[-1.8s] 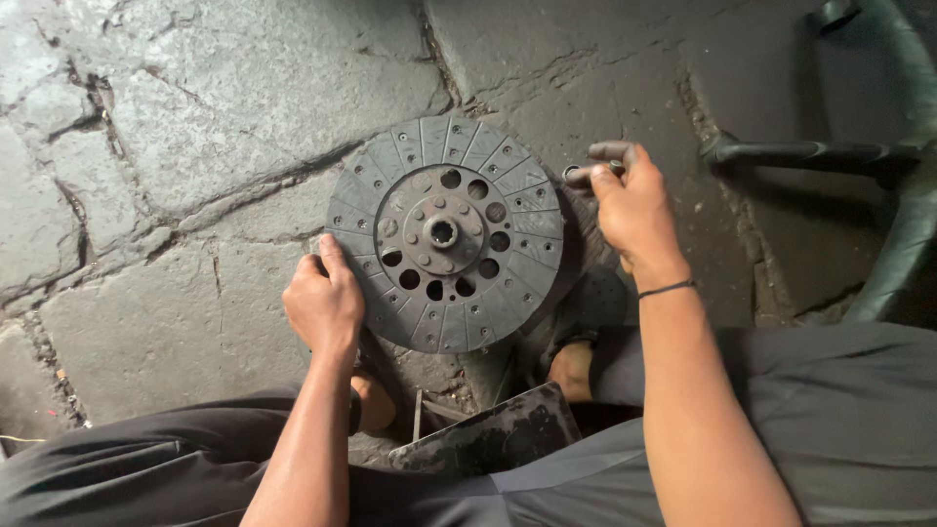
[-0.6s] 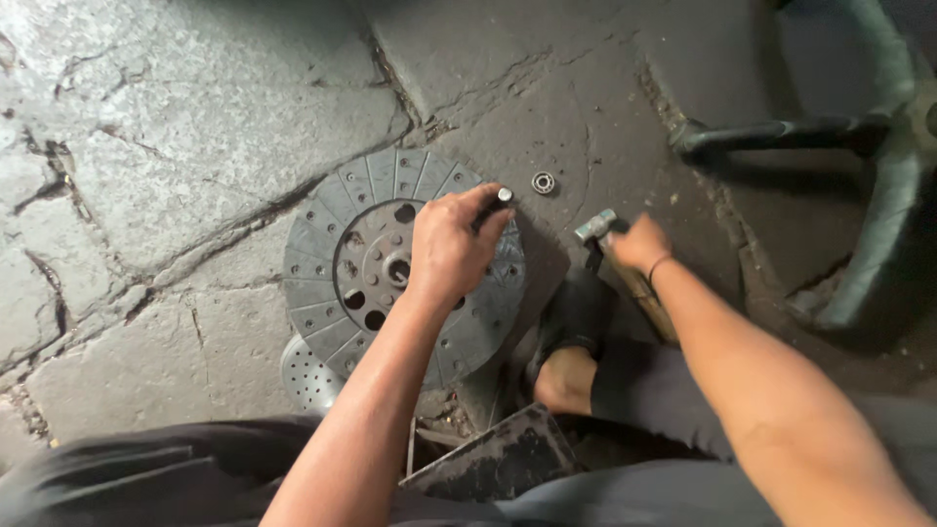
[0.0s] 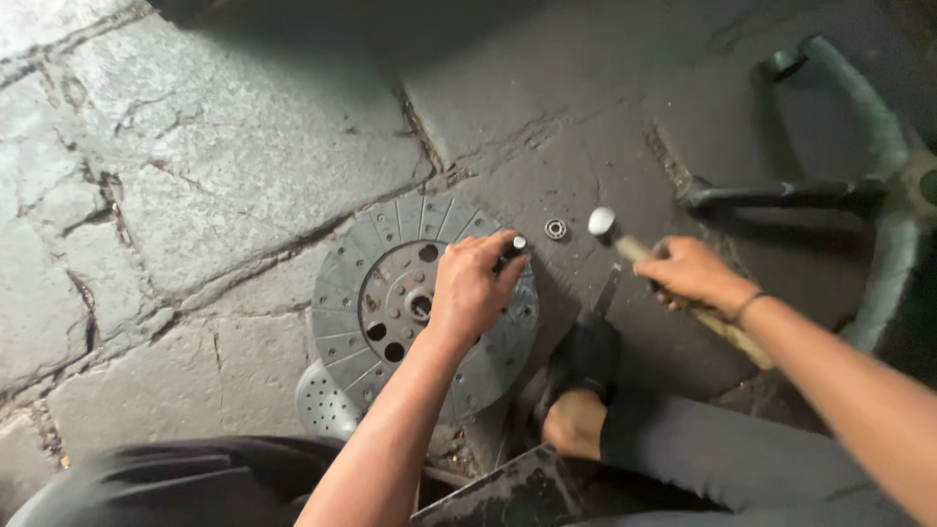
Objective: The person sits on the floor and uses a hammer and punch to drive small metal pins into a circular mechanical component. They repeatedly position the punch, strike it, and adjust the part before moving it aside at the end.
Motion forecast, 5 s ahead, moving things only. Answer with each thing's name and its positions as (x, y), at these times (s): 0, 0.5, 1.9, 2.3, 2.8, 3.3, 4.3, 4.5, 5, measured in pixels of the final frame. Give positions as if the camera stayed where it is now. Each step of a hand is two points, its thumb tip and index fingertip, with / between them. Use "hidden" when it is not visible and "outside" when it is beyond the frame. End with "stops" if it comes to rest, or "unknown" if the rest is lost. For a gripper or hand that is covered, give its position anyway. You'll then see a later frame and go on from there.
wooden-handled hammer: (674, 284) (586, 358) (615, 342) (581, 389) (579, 407) (589, 385) (857, 329) (576, 441) (579, 423)
small steel punch: (512, 250) (512, 257) (522, 253) (517, 258) (520, 247) (524, 249) (532, 254) stops
left hand: (524, 263)/(516, 239) (523, 258)/(515, 237) (530, 261)/(518, 250) (526, 262)/(516, 250) (527, 260)/(517, 250) (530, 268)/(522, 257) (540, 265)/(528, 255) stops
right hand: (637, 267)/(647, 268) (556, 294)/(593, 306) (650, 274)/(635, 242) (570, 294)/(593, 322) (566, 270)/(589, 291) (557, 294)/(595, 301) (675, 331)/(658, 320) (562, 328)/(579, 354) (558, 305)/(578, 332)

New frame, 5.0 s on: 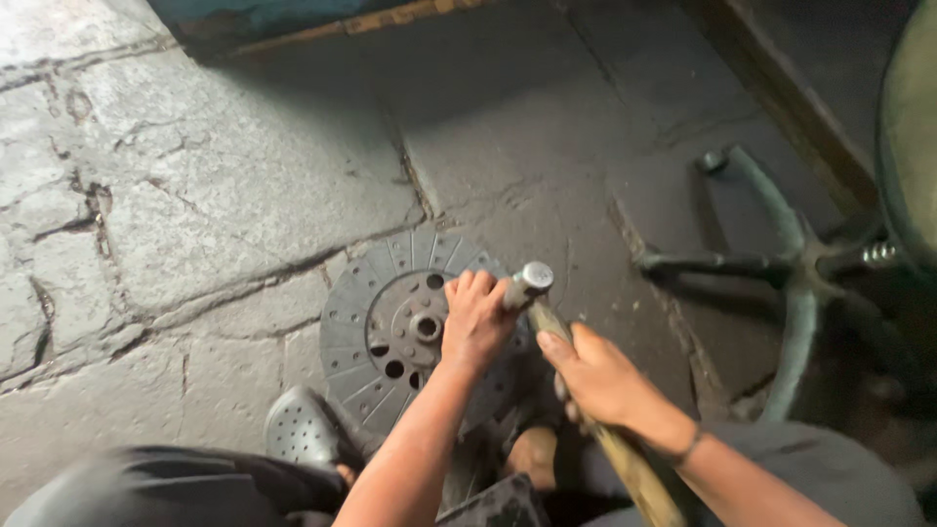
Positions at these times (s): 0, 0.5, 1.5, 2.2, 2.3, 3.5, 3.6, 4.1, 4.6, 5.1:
round grey clutch disc: (426, 332) (426, 332) (424, 352) (421, 326) stops
wooden-handled hammer: (590, 392) (811, 320) (619, 378) (603, 353) stops
small steel punch: (517, 298) (518, 301) (510, 304) (509, 292) (510, 291) (513, 289) (503, 306) (508, 293) (504, 282) (516, 296)
left hand: (516, 312)/(513, 296) (520, 310)/(511, 301) (460, 282)/(458, 269) (462, 320)/(428, 285) stops
right hand: (542, 336)/(556, 362) (776, 354)/(718, 277) (590, 367)/(606, 377) (501, 295)/(508, 281) (502, 294)/(510, 282) (515, 290)/(510, 279) (509, 299)/(506, 287) (513, 298)/(505, 286) (505, 275)/(500, 274) (519, 294)/(516, 288)

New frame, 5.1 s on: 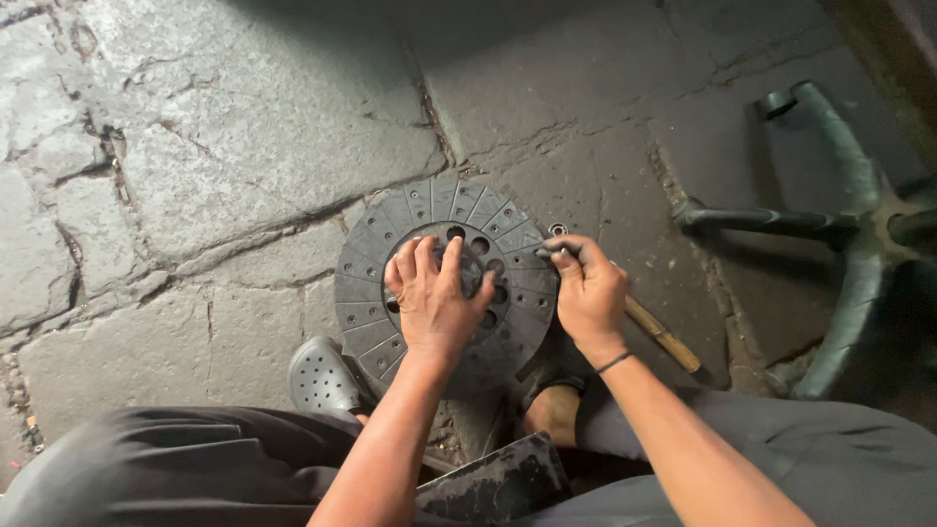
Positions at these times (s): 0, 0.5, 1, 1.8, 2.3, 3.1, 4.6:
round grey clutch disc: (447, 285) (444, 286) (446, 287) (449, 289) (446, 288) (448, 284) (428, 306)
small steel punch: (550, 253) (523, 248) (523, 253) (565, 264) (563, 263) (564, 263) hidden
left hand: (491, 279)/(454, 238) (490, 281)/(454, 239) (493, 284)/(458, 238) (481, 272)/(457, 240) (337, 248)/(304, 263) (368, 358)/(350, 328) (257, 304)/(277, 301)
right hand: (555, 251)/(551, 244) (521, 242)/(524, 235) (520, 248)/(522, 244) (561, 250)/(556, 251) (544, 263)/(551, 245) (537, 263)/(550, 260) (528, 313)/(527, 321)

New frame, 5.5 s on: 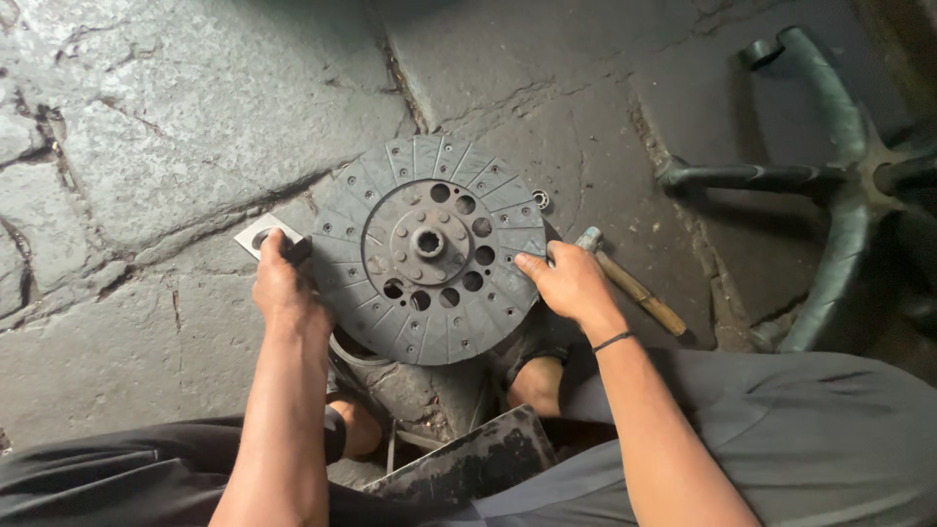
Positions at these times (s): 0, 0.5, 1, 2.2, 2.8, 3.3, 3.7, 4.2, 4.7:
metal block with a hole: (272, 240) (269, 242) (271, 244) (328, 320) (332, 321) (326, 316) (326, 319) (325, 315) (322, 307)
left hand: (272, 231)/(292, 237) (268, 233)/(292, 236) (276, 237)/(298, 242) (355, 311)/(334, 294) (350, 321)/(336, 288) (345, 318)/(332, 283) (356, 307)/(343, 286) (348, 314)/(326, 279) (341, 314)/(325, 280)
right hand: (520, 261)/(546, 269) (507, 255)/(532, 246) (387, 265)/(423, 209) (405, 248)/(433, 229) (407, 248)/(434, 230) (404, 248)/(434, 228) (402, 251)/(432, 228) (401, 258)/(432, 222) (405, 250)/(437, 223)

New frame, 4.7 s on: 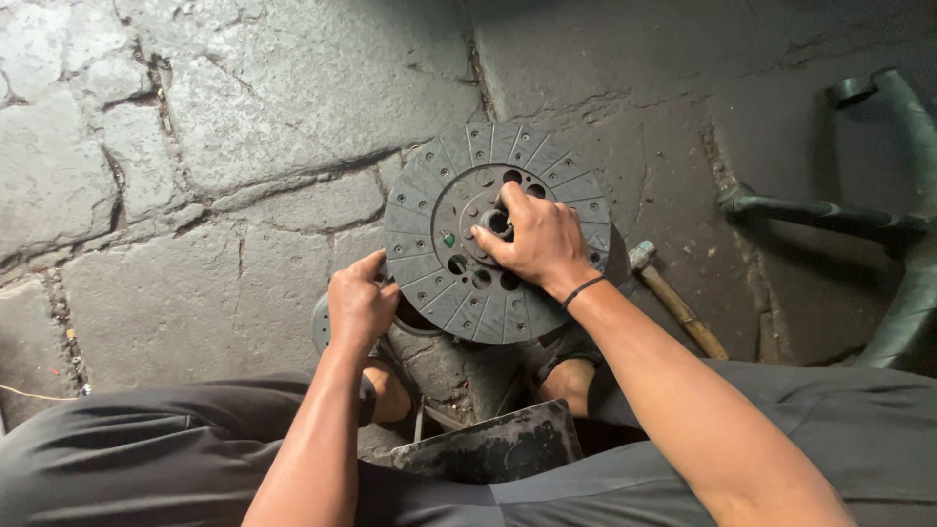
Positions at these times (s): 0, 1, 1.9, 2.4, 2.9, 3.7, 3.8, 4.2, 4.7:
wooden-handled hammer: (674, 302) (674, 302) (674, 302) (674, 302) (674, 302) (659, 295) (664, 293) (757, 242) (735, 305)
small steel punch: hidden hidden (623, 204) (593, 199) (576, 208) (574, 216) (577, 214) (580, 207) hidden
left hand: (398, 284)/(387, 249) (397, 292)/(388, 252) (538, 234)/(528, 186) (576, 222)/(581, 185) (589, 220)/(565, 213) (589, 226)/(564, 218) (588, 226)/(565, 217) (593, 216)/(566, 211) (591, 221)/(580, 205)
right hand: (475, 230)/(509, 207) (475, 242)/(507, 206) (631, 192)/(637, 178) (600, 190)/(608, 176) (670, 210)/(669, 219) (630, 302)/(650, 292) (637, 297)/(654, 289) (686, 187)/(688, 206) (614, 238)/(654, 232)

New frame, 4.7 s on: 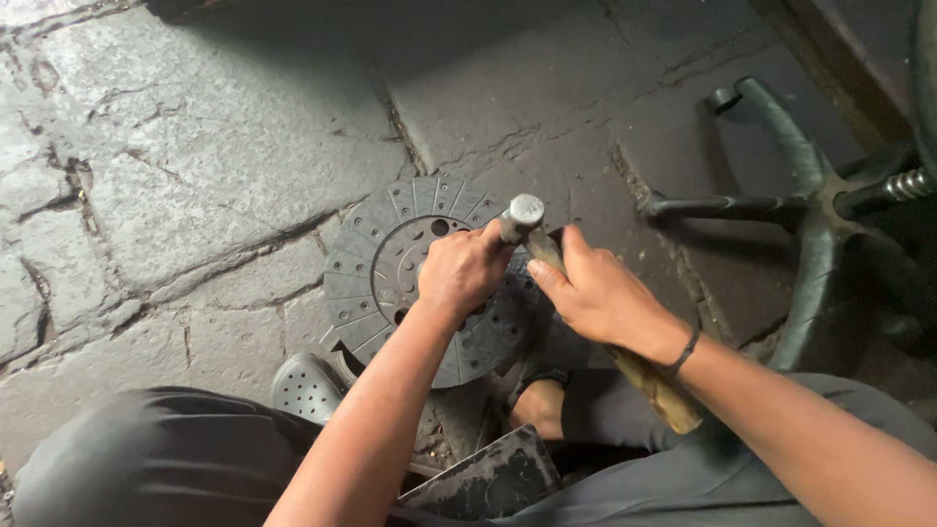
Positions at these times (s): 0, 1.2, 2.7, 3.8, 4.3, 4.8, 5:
wooden-handled hammer: (597, 312) (612, 326) (647, 284) (652, 263) (627, 281) hidden hidden
small steel punch: hidden hidden (514, 240) (493, 244) (496, 247) (511, 236) (510, 243)
left hand: (513, 246)/(500, 234) (507, 251)/(499, 239) (519, 248)/(498, 244) (509, 247)/(485, 253) (511, 256)/(509, 236) (450, 232)/(463, 212) (455, 228)/(463, 213)
right hand: (531, 260)/(567, 247) (546, 290)/(563, 254) (602, 232)/(610, 263) (588, 244)/(616, 235) (586, 270)/(604, 248) (507, 236)/(509, 223) (502, 248)/(503, 238)

